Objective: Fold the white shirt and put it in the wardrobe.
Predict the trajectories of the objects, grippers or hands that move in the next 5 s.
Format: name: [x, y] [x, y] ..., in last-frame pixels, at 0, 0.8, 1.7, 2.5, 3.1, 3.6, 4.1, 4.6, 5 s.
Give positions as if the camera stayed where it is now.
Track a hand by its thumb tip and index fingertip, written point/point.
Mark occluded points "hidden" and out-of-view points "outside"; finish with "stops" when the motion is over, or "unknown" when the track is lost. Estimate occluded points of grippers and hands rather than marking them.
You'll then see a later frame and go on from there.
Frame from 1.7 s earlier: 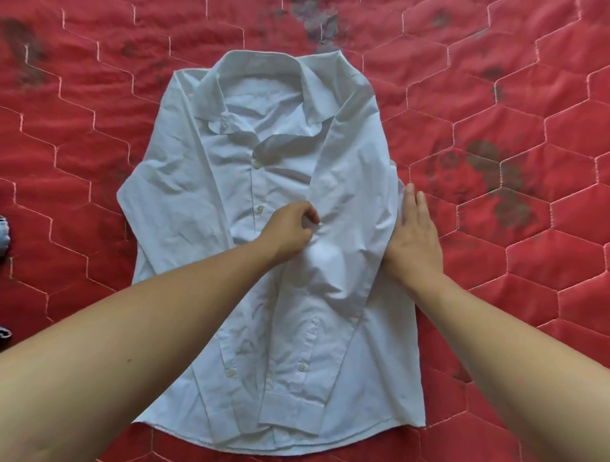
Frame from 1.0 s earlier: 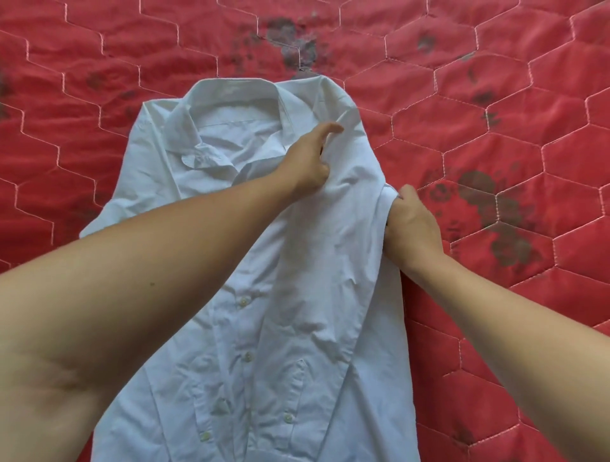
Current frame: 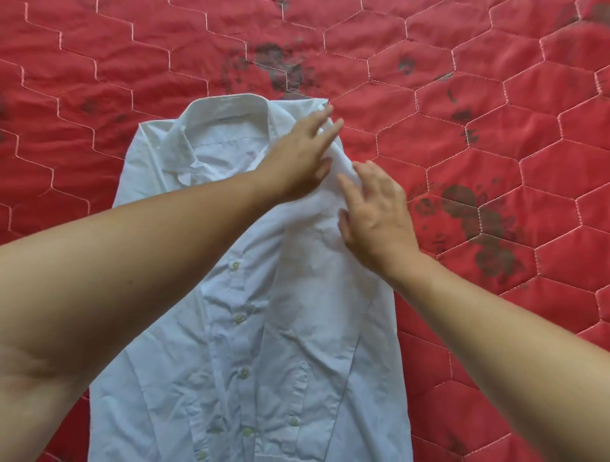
white button-up shirt: [250, 300] [246, 303] [243, 307] [241, 322] [213, 275] [236, 266] [245, 364] [245, 355] [242, 359]
left hand: [324, 158]/[332, 122] [186, 278]/[164, 243] outside/[227, 453] outside [157, 371]/[163, 320] [174, 388]/[186, 373] [194, 385]/[189, 351] [192, 335]/[193, 331] [183, 350]/[185, 344]
right hand: [347, 212]/[347, 175] [285, 259]/[306, 214] outside outside [298, 369]/[281, 341] [315, 399]/[294, 375] [271, 404]/[274, 375] [297, 341]/[293, 328] [291, 334]/[282, 321]

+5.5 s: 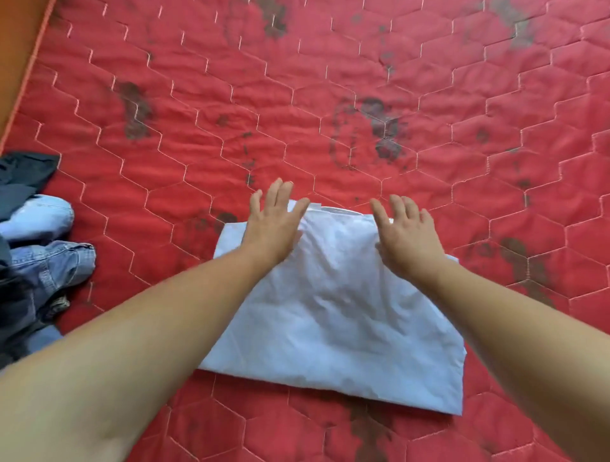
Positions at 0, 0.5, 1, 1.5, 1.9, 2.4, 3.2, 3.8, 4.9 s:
white button-up shirt: [334, 305] [328, 301] [315, 306] [318, 316] [375, 318] [391, 309] [397, 308] [410, 308] [339, 282]
left hand: [297, 232]/[302, 204] [305, 316]/[311, 270] [227, 320]/[209, 306] [246, 337]/[249, 323] [379, 353]/[374, 338] [444, 363]/[426, 350] [470, 373]/[447, 361] [373, 318]/[364, 283] [264, 279]/[250, 255]
right hand: [387, 245]/[380, 207] [340, 321]/[334, 273] [242, 264]/[213, 253] [250, 270]/[244, 273] [378, 267]/[365, 269] [445, 307]/[433, 287] [423, 281]/[425, 285] [427, 273]/[445, 259] [382, 230]/[386, 229]

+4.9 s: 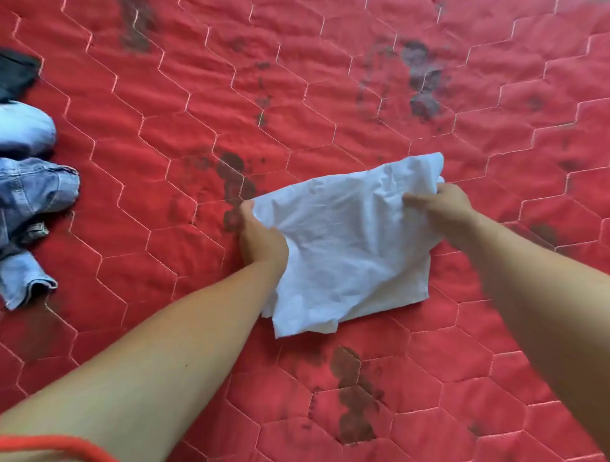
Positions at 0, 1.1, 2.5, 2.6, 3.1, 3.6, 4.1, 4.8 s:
white button-up shirt: [348, 246] [325, 237] hidden hidden hidden hidden hidden hidden
left hand: [266, 232]/[253, 204] [298, 247]/[300, 203] unknown
right hand: [405, 194]/[408, 195] [354, 239]/[369, 197] unknown

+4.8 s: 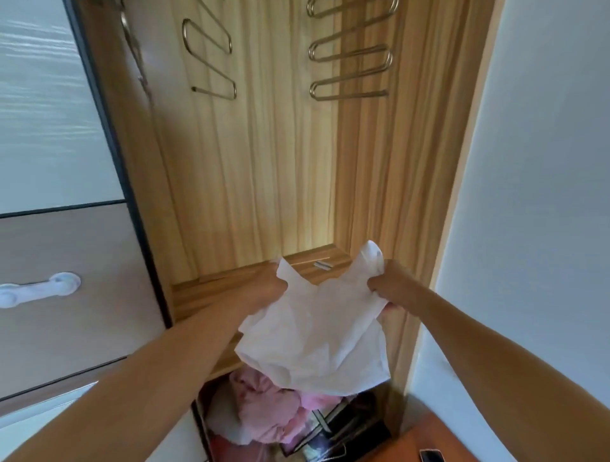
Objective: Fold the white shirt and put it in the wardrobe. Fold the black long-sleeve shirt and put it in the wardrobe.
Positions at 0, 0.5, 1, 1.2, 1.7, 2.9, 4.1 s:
white button-up shirt: [316, 329] [272, 299] [250, 286] [242, 283] [244, 292] [231, 277] [240, 281]
left hand: [284, 283]/[282, 259] [231, 290]/[225, 268] [209, 292]/[195, 276] [196, 295]/[184, 283] [224, 350]/[211, 322] [212, 330]/[195, 310] [379, 339]/[371, 335]
right hand: [373, 285]/[369, 279] [297, 269]/[298, 267] [280, 264]/[278, 261] [267, 265]/[271, 256] [260, 325]/[250, 303] [244, 305]/[239, 289] [446, 376]/[458, 382]

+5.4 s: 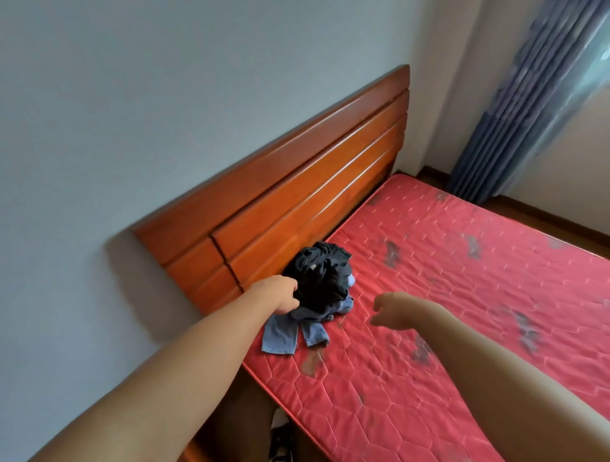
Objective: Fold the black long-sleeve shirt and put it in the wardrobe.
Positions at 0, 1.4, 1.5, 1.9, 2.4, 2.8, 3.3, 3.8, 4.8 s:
black long-sleeve shirt: [319, 273] [322, 259] [323, 253] [335, 213] [417, 186] [530, 245] outside outside [607, 306]
left hand: [298, 300]/[295, 285] [314, 280]/[315, 282] [314, 275]/[315, 276] [338, 202]/[337, 203] [436, 132]/[426, 141] [525, 94]/[534, 98] outside outside outside
right hand: [372, 319]/[379, 311] [345, 289]/[342, 290] [351, 279]/[346, 277] [383, 194]/[378, 201] [500, 63]/[481, 64] outside outside outside outside

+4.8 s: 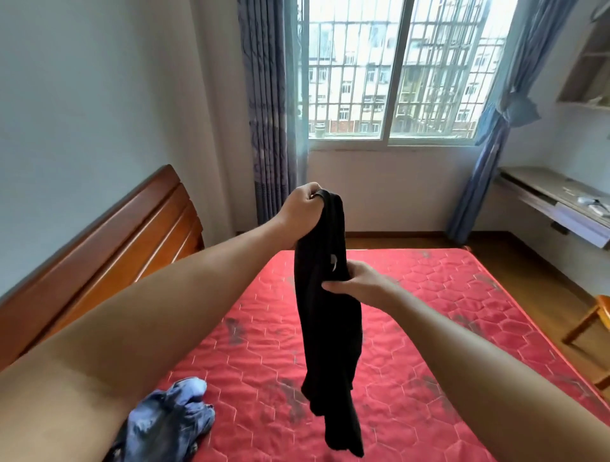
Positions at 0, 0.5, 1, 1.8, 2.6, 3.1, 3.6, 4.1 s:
black long-sleeve shirt: [327, 314] [300, 299] [338, 294] [377, 271] [371, 352] [372, 410] [374, 419] [374, 419]
left hand: [318, 199]/[323, 205] [252, 190]/[253, 201] [280, 216]/[280, 224] [327, 208]/[327, 214] [343, 386]/[347, 383] outside [346, 461]/[343, 455] [311, 440]/[304, 430]
right hand: [323, 286]/[324, 278] [402, 270]/[388, 265] [457, 239]/[450, 244] [448, 215]/[447, 219] [428, 386]/[429, 388] outside [415, 458]/[419, 455] [343, 415]/[346, 414]

